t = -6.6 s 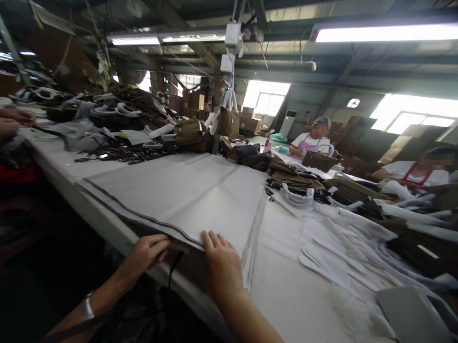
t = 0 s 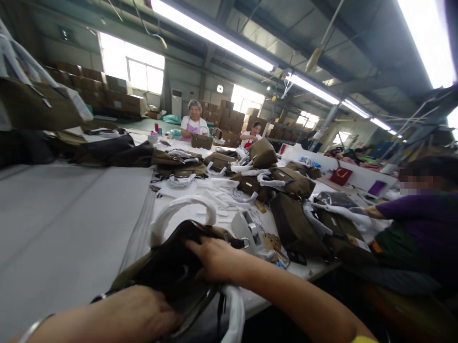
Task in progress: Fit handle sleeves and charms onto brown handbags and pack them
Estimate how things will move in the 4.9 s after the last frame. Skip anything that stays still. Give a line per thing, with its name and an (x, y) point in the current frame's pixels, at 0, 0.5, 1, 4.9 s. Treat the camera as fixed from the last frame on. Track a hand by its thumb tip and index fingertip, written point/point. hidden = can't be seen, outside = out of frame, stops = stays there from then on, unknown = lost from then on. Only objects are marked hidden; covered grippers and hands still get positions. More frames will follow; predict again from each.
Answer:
brown handbag with white-wrapped handles: (175, 281) (182, 276) (171, 268) hidden
right hand: (193, 283)/(181, 240) (205, 282)/(187, 252) (213, 267)/(186, 250) unknown

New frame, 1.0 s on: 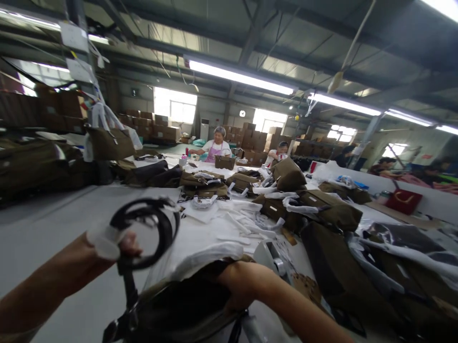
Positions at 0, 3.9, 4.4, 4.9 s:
brown handbag with white-wrapped handles: (188, 303) hidden (191, 319) (194, 321)

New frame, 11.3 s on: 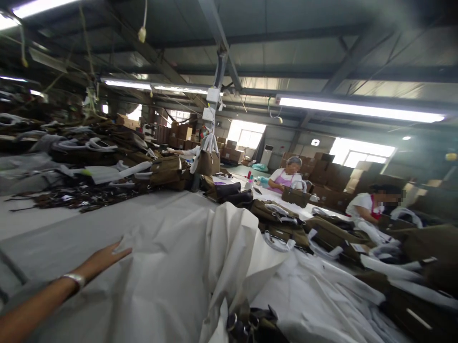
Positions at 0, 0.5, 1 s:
white stuffing paper sheet: (182, 267) (187, 271) (194, 278)

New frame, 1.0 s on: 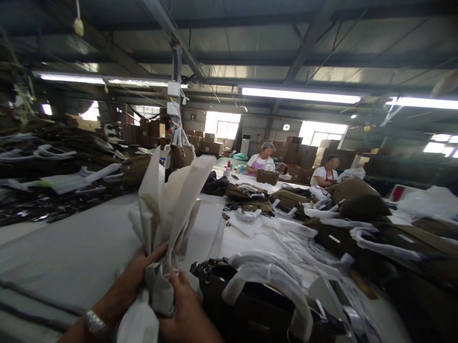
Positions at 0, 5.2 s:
brown handbag with white-wrapped handles: (254, 307) (240, 333)
left hand: (168, 242)/(169, 243) (215, 261)/(226, 255)

